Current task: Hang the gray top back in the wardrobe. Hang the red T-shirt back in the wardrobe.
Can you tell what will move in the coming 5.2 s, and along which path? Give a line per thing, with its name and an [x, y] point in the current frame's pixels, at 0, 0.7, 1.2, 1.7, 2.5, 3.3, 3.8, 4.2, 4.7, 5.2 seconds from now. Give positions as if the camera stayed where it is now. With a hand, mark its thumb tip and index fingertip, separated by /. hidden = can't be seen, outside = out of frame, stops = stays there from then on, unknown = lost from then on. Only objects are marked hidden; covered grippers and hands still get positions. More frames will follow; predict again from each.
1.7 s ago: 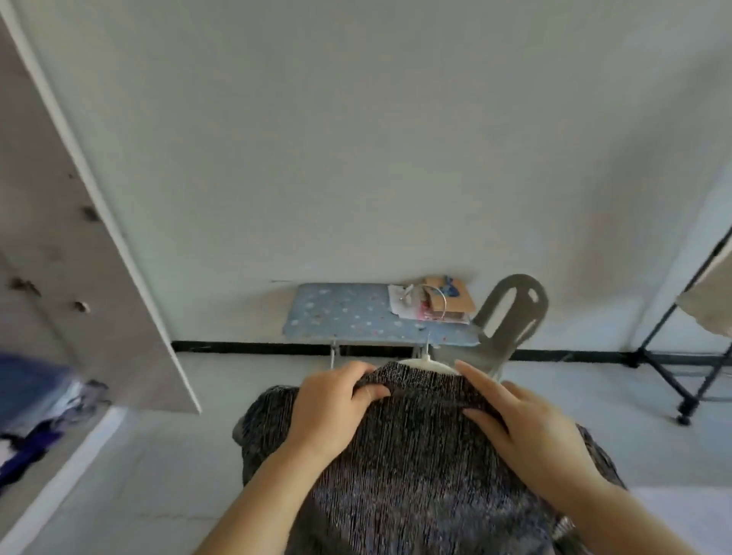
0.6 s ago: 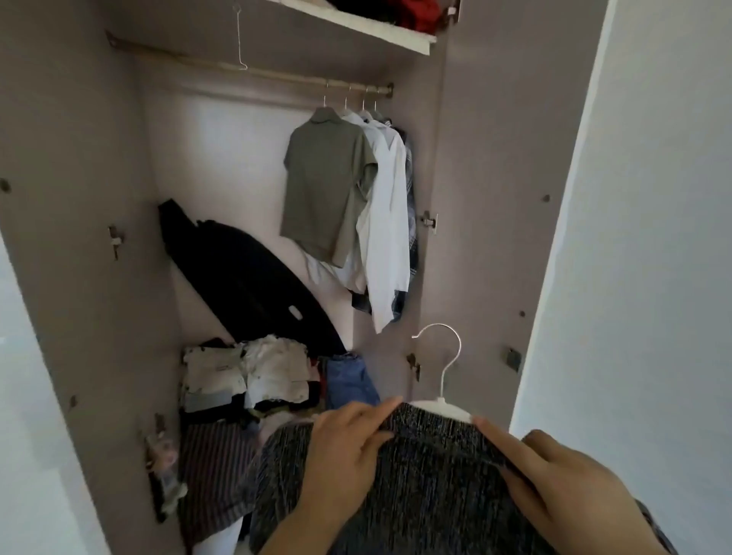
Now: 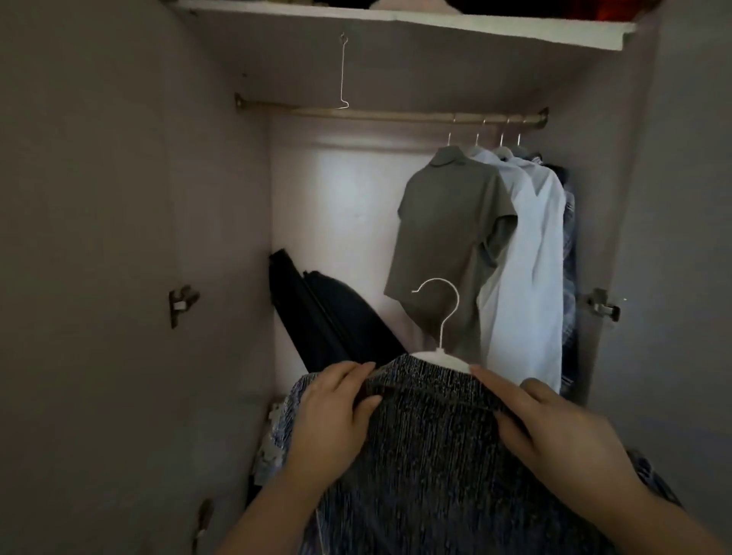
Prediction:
gray speckled top on hanger: [440, 481] [415, 294] [437, 232] [434, 242] [445, 235] stops
left hand: [377, 391]/[371, 356] [360, 265]/[357, 244] [352, 255]/[353, 236] [358, 264]/[359, 246] [336, 332]/[338, 315] outside unknown
right hand: [491, 427]/[467, 360] [418, 222]/[410, 196] [434, 146]/[428, 131] [431, 162]/[425, 152] [384, 330]/[377, 312] outside unknown

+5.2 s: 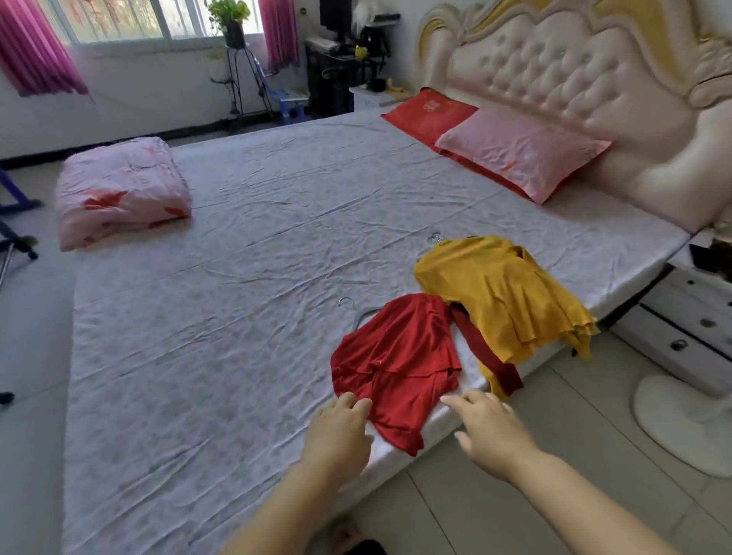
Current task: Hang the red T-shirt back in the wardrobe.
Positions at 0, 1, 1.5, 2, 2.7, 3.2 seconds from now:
red T-shirt on hanger: [398, 364] [398, 364] [405, 366] [382, 325] outside hidden
left hand: [374, 426]/[373, 389] [366, 313]/[355, 307] [349, 322]/[339, 317] [328, 309]/[309, 296] outside unknown
right hand: [451, 423]/[436, 386] [395, 297]/[387, 296] [373, 308]/[370, 307] [338, 290]/[345, 285] outside unknown

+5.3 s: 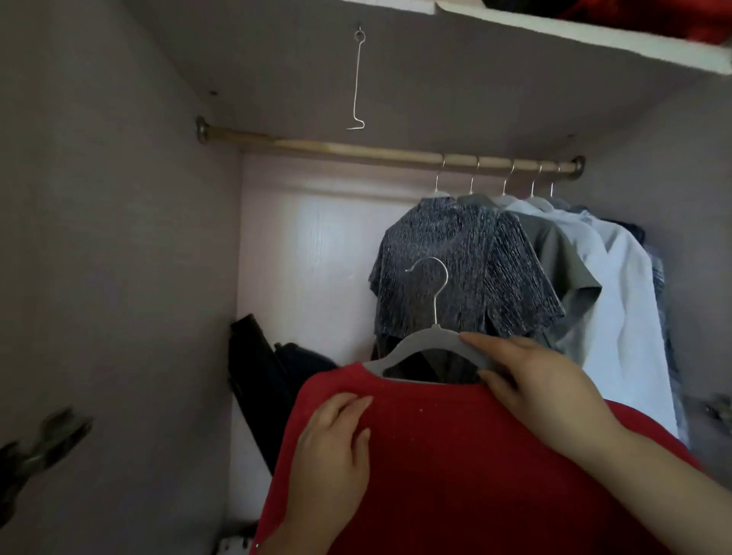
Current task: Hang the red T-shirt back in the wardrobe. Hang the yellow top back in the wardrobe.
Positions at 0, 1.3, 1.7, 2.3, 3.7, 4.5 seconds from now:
red T-shirt on hanger: [457, 481] hidden [415, 297] [415, 297] hidden hidden

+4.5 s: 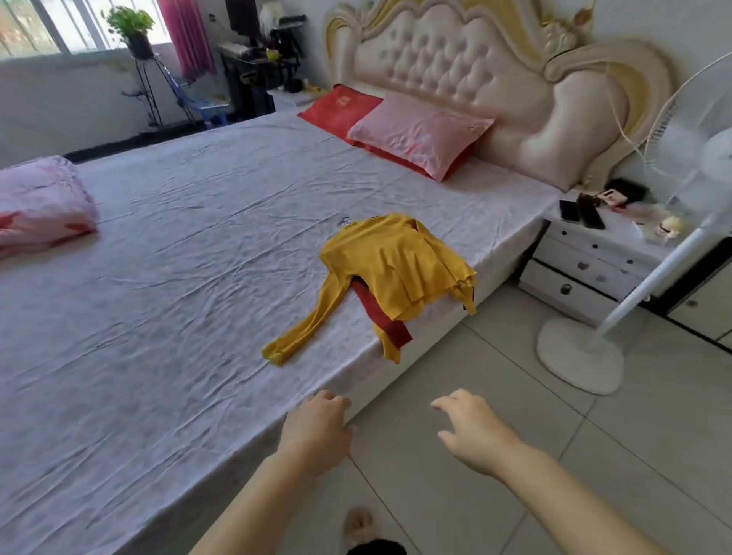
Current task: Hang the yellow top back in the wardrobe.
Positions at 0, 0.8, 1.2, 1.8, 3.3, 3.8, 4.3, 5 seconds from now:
yellow ribbed top on hanger: [395, 261] [395, 261] [395, 261] [395, 261] [383, 252] [376, 205] [333, 220] outside
left hand: [356, 419]/[356, 393] [392, 246]/[384, 241] [383, 221]/[376, 222] [366, 209]/[358, 209] [362, 229]/[353, 230] [338, 163]/[323, 156] [326, 178]/[302, 183] unknown
right hand: [437, 423]/[429, 394] [434, 245]/[424, 239] [415, 221]/[406, 219] [385, 206]/[378, 208] [347, 206]/[354, 206] [342, 156]/[347, 158] [317, 157]/[325, 145] unknown

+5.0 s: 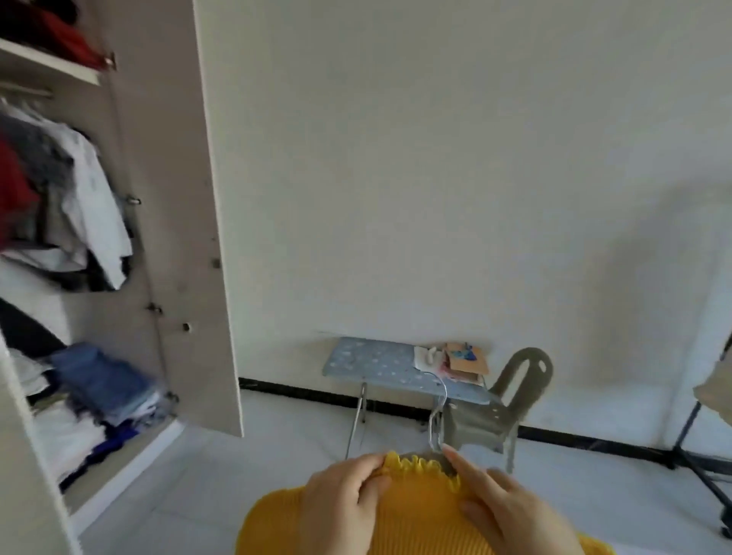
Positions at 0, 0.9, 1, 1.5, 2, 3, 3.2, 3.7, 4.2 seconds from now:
yellow ribbed top on hanger: [417, 521] [232, 380] [222, 372] [159, 333] [59, 303] outside outside outside outside
left hand: [393, 465]/[395, 437] [185, 311]/[181, 297] [177, 303]/[174, 290] [128, 259]/[123, 247] [27, 227]/[14, 213] outside outside outside outside
right hand: [443, 482]/[434, 427] [223, 298]/[211, 277] [214, 290]/[203, 269] [171, 246]/[163, 231] [74, 215]/[61, 199] outside outside outside outside

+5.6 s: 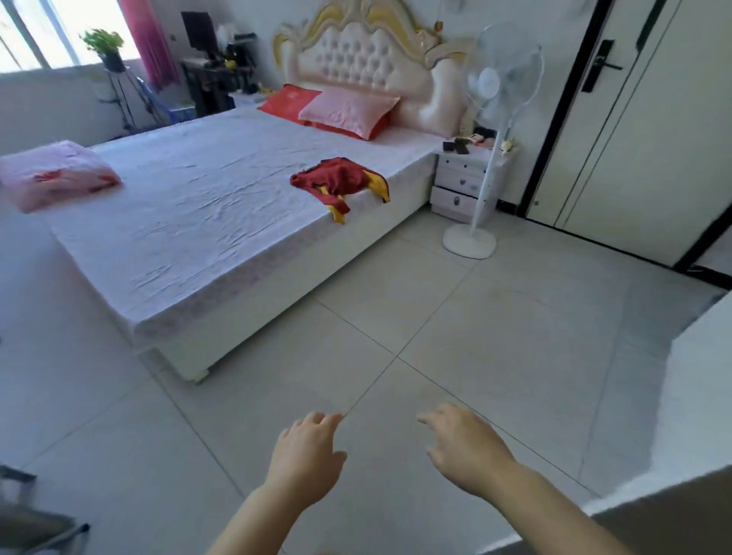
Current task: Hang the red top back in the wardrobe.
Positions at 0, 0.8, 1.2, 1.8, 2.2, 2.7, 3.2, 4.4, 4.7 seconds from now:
dark red long-sleeve top on hanger: [335, 180] [335, 180] [335, 180] [335, 180] [335, 180] [335, 180] [335, 180] [335, 179] [328, 155]
left hand: [349, 438]/[344, 399] [326, 252]/[321, 239] [335, 201]/[329, 194] [333, 151]/[332, 150] [337, 134]/[332, 133] [329, 130]/[323, 130] [314, 136]/[308, 138] [311, 148]/[304, 150] [303, 124]/[293, 122]
right hand: [422, 437]/[413, 405] [374, 247]/[371, 239] [375, 197]/[372, 192] [367, 156]/[365, 155] [366, 136]/[362, 136] [353, 131]/[348, 132] [331, 140]/[327, 143] [310, 148]/[310, 147] [308, 122]/[309, 118]

